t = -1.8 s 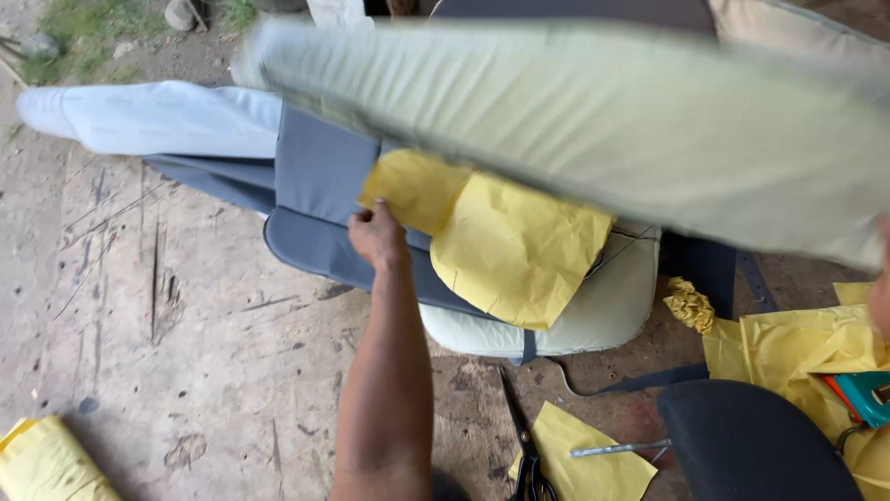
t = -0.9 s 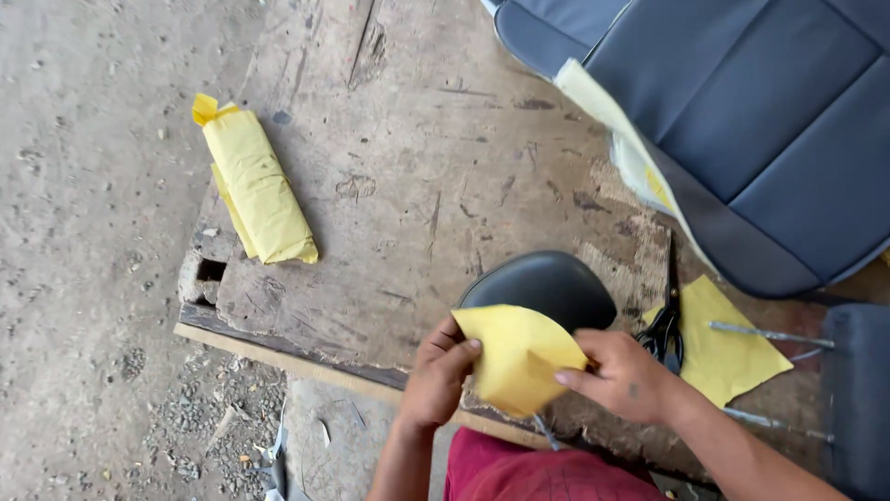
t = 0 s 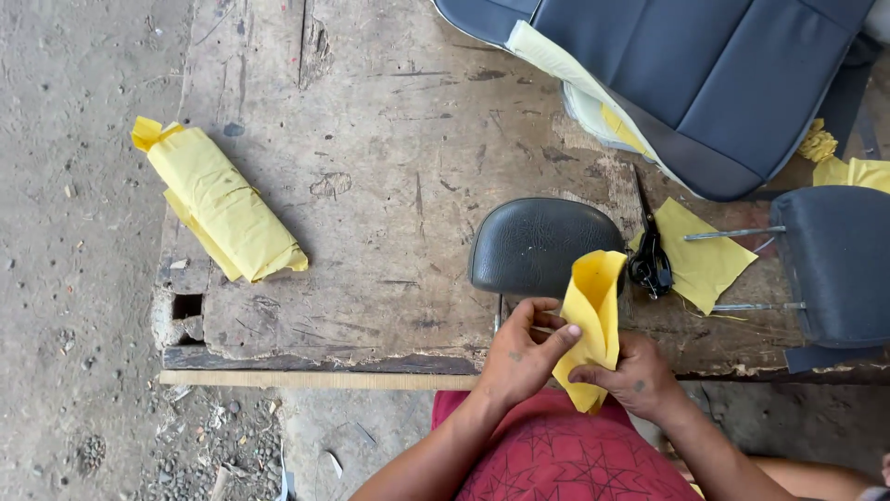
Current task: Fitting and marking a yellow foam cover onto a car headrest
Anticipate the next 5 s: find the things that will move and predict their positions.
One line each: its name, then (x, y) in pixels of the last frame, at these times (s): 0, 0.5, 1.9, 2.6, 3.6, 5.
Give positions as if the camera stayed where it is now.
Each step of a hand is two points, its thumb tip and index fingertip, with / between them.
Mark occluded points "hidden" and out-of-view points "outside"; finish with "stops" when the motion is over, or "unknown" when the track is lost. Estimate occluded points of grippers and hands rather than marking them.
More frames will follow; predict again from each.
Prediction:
rounded yellow cover sheet: (591, 328) (585, 325) (564, 295) (561, 277) (555, 258) (551, 272)
left hand: (573, 333)/(556, 309) (610, 333)/(581, 298) (493, 284)/(490, 292) (559, 262)/(571, 238) (542, 261)/(541, 238) (546, 278)/(550, 258)
right hand: (576, 379)/(583, 358) (575, 377)/(575, 339) (613, 285)/(622, 303) (617, 285)/(632, 272) (577, 277)/(572, 245) (600, 293)/(618, 292)

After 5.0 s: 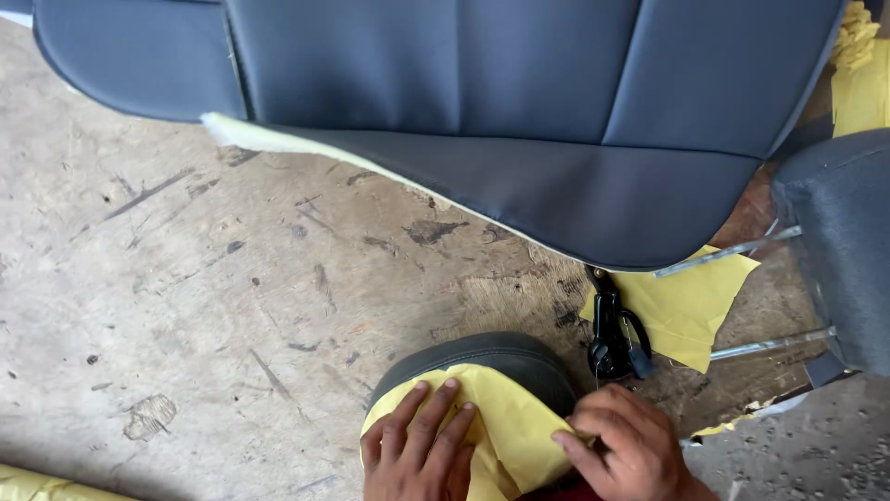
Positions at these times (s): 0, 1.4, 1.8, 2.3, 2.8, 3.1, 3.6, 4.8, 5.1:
rounded yellow cover sheet: (480, 431) (501, 411) (536, 419) (518, 433) (518, 429) (499, 435) (486, 464) (493, 434) (504, 410)
left hand: (477, 439)/(470, 406) (480, 421)/(470, 380) (499, 428)/(494, 386) (423, 449)/(383, 424) (431, 465)/(422, 456) (417, 458)/(410, 451) outside (484, 460)/(474, 395) (492, 430)/(476, 352)
right hand: (556, 435)/(579, 432) (581, 429)/(599, 411) (610, 454)/(627, 427) (536, 435)/(514, 392) (567, 423)/(541, 377) (542, 430)/(523, 379) (535, 457)/(516, 406) (514, 472)/(508, 404) (521, 444)/(498, 371)

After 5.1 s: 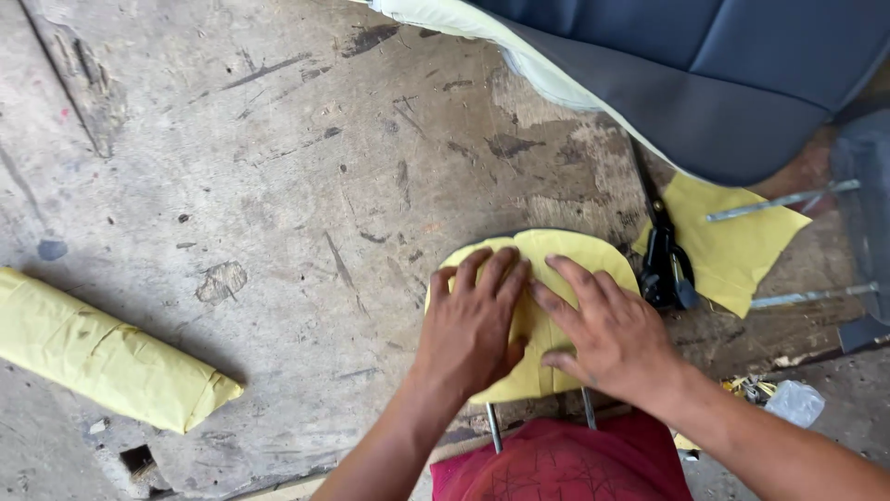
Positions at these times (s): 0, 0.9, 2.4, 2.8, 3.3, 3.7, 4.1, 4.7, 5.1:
rounded yellow cover sheet: (535, 317) (552, 306) (525, 293) (506, 318) (504, 334) (505, 324) (516, 316) (512, 334) (493, 334)
left hand: (522, 334)/(519, 260) (540, 348)/(531, 238) outside (196, 476)/(189, 458) (425, 396)/(408, 376) (422, 382)/(401, 363) (496, 329)/(490, 278) (490, 346)/(508, 293) (500, 339)/(499, 313)
right hand: (543, 357)/(536, 280) (608, 360)/(609, 359) (545, 344)/(531, 268) (519, 358)/(512, 277) (530, 363)/(516, 280) (534, 354)/(515, 274) (532, 351)/(522, 281) (521, 283)/(534, 267) (516, 307)/(507, 273)

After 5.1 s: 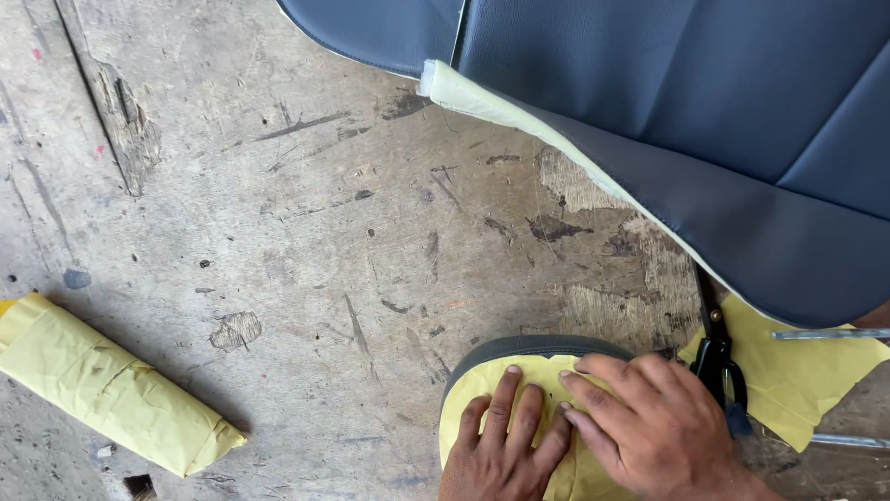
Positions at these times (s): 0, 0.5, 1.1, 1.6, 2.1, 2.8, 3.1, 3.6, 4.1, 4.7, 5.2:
rounded yellow cover sheet: (549, 431) (558, 433) (562, 412) (568, 371) (570, 385) (606, 426) (624, 428) (596, 408) (606, 401) (607, 430) (627, 429)
grey foam-backed seat cover: (695, 125) (695, 125) (695, 125) (695, 125) outside outside (840, 115) stops
left hand: (555, 432)/(557, 405) (549, 436)/(562, 389) (524, 436)/(550, 361) (511, 389)/(533, 318) (523, 382)/(535, 345) (559, 453)/(582, 368) (577, 445)/(615, 354) (552, 428)/(580, 332) (560, 427)/(589, 329) (566, 457)/(585, 369) (597, 455)/(612, 370)
right hand: (578, 406)/(572, 370) (589, 423)/(577, 377) (796, 391)/(808, 352) outside outside outside outside outside outside (820, 414)/(820, 393) unknown

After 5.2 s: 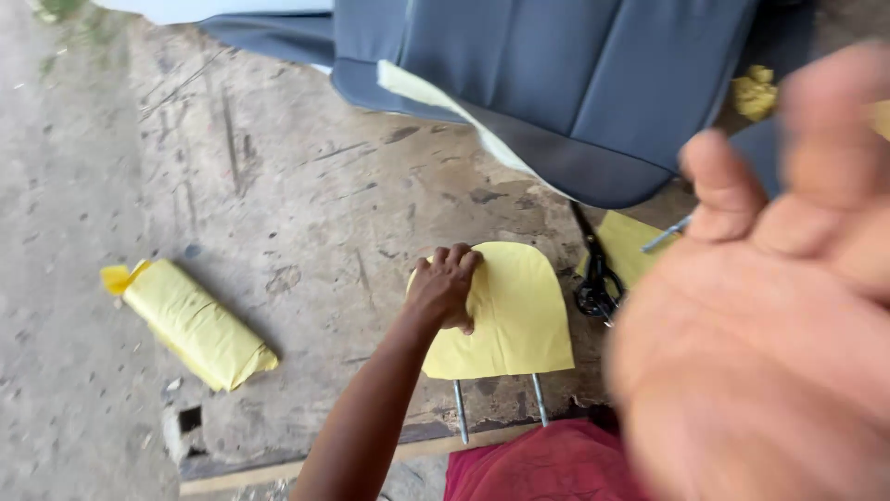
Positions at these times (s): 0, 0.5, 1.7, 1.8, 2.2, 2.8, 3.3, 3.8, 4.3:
rounded yellow cover sheet: (494, 312) (482, 311) (447, 275) (441, 268) (429, 253) (419, 246) (414, 250) (431, 267) (463, 292)
small black piece of tape: hidden hidden (460, 219) (464, 222) (451, 220) (438, 219) (427, 217) (426, 221) (452, 231)
left hand: (473, 332)/(481, 263) (456, 328)/(471, 257) (458, 322)/(467, 256) (457, 316)/(464, 253) (448, 311)/(459, 256) (444, 296)/(454, 252) (442, 295)/(451, 248) (452, 315)/(458, 254) (458, 339)/(457, 258)
right hand: (647, 322)/(822, 159) (683, 258)/(683, 256) (497, 256)/(495, 248) (498, 261)/(497, 256) (490, 267)/(490, 260) (483, 265)/(488, 263) (473, 270)/(479, 238) (477, 267)/(475, 261) (539, 277)/(541, 263)

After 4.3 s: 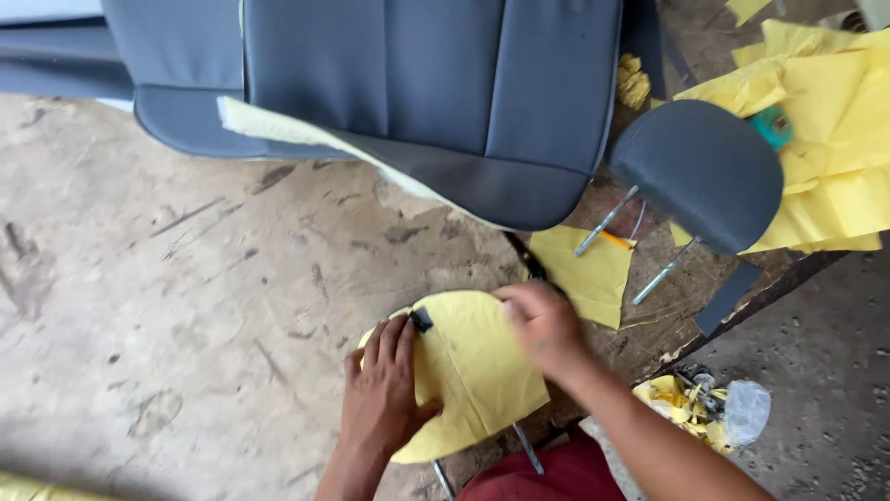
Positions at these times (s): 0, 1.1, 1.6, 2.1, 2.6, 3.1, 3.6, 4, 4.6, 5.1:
rounded yellow cover sheet: (456, 376) (490, 350) (475, 381) (475, 381) (475, 381) (475, 381) (475, 381) (475, 381) (475, 381) (447, 354)
grey foam-backed seat cover: (431, 90) (431, 90) (431, 90) (431, 90) (465, 2) (597, 95) (572, 62) (558, 56) (521, 82) (521, 82)
left hand: (440, 407)/(406, 322) (460, 351)/(439, 284) (455, 485)/(436, 465) outside (358, 494)/(347, 492) (549, 192)/(465, 184) (526, 178)/(452, 163) (437, 271)/(408, 251) (362, 389)/(330, 372) (443, 374)/(427, 325)
right hand: (508, 312)/(502, 296) (577, 288)/(568, 270) (601, 256)/(600, 199) (574, 201)/(594, 120) (573, 105)/(565, 78) (735, 124)/(706, 135) (554, 283)/(578, 199) (567, 189)/(559, 161) (514, 232)/(513, 226) (468, 334)/(453, 298)

